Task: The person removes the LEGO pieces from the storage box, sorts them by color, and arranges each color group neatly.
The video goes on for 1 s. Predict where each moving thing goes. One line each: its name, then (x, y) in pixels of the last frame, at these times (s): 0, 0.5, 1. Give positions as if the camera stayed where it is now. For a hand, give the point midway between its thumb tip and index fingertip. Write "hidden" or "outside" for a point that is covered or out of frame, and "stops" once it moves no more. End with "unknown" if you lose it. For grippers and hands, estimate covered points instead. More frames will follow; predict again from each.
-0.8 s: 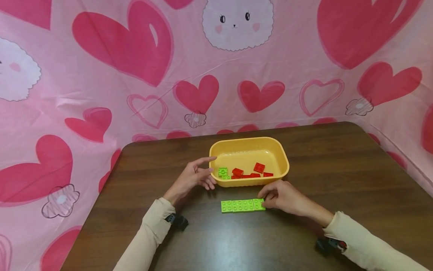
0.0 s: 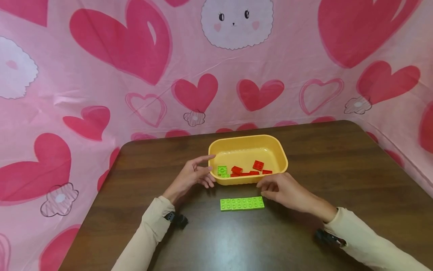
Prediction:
right hand: (260, 194) (257, 173) (249, 167)

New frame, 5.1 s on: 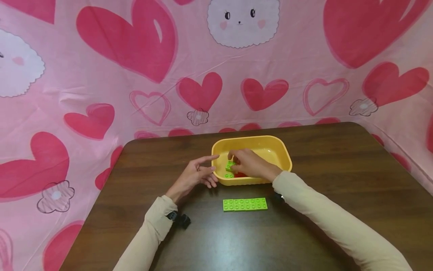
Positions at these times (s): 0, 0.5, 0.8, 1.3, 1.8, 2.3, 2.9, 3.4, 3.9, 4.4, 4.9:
green square LEGO plate: (231, 166) (237, 160) (243, 160) (257, 165) (269, 185) (274, 197) (274, 203) stops
right hand: (228, 166) (237, 162) (243, 161) (258, 167) (272, 188) (275, 201) (274, 205) (273, 204) (273, 189) (263, 174) (249, 170)

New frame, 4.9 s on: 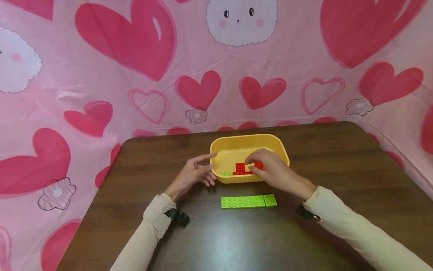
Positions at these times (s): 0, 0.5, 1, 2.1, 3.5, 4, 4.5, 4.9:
green square LEGO plate: (227, 174) (227, 174) hidden (225, 172) (231, 164) (241, 165) (251, 175) (263, 182)
right hand: (247, 168) (230, 171) (221, 171) (222, 175) (226, 167) (237, 170) (248, 180) (260, 187)

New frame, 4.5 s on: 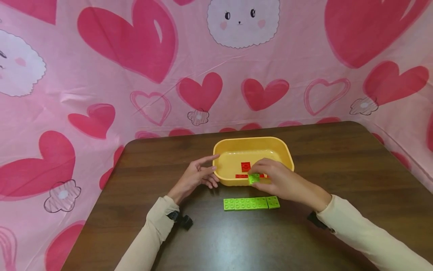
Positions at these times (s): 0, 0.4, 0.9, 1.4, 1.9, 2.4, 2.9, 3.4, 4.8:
green square LEGO plate: (254, 178) (266, 186) (277, 195) (284, 198) (285, 201) (283, 201) stops
right hand: (251, 184) (263, 191) (275, 200) (281, 202) (282, 205) (281, 203) (284, 204) (284, 188) (263, 172)

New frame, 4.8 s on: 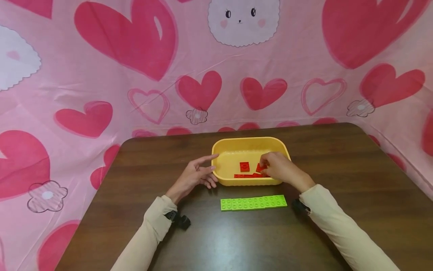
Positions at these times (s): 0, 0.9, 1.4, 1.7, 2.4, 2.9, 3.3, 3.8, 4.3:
red square LEGO plate: (260, 168) (259, 166) (255, 160) (253, 156) (242, 192) (232, 216) (229, 222) (229, 218) (228, 216)
right hand: (261, 172) (260, 170) (255, 165) (254, 163) (245, 201) (233, 222) (229, 227) (233, 227) (233, 226)

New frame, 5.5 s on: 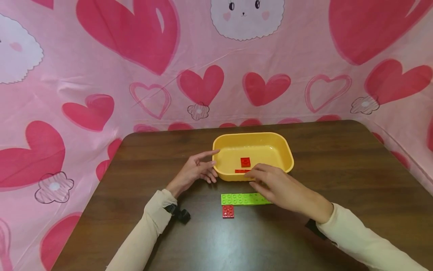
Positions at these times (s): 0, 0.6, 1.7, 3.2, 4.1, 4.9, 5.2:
red square LEGO plate: (246, 162) (246, 162) (246, 162) (246, 162) (232, 159) (250, 151) (255, 159)
right hand: (248, 186) (254, 165) (245, 162) (242, 159) (233, 164) (248, 154) (256, 164)

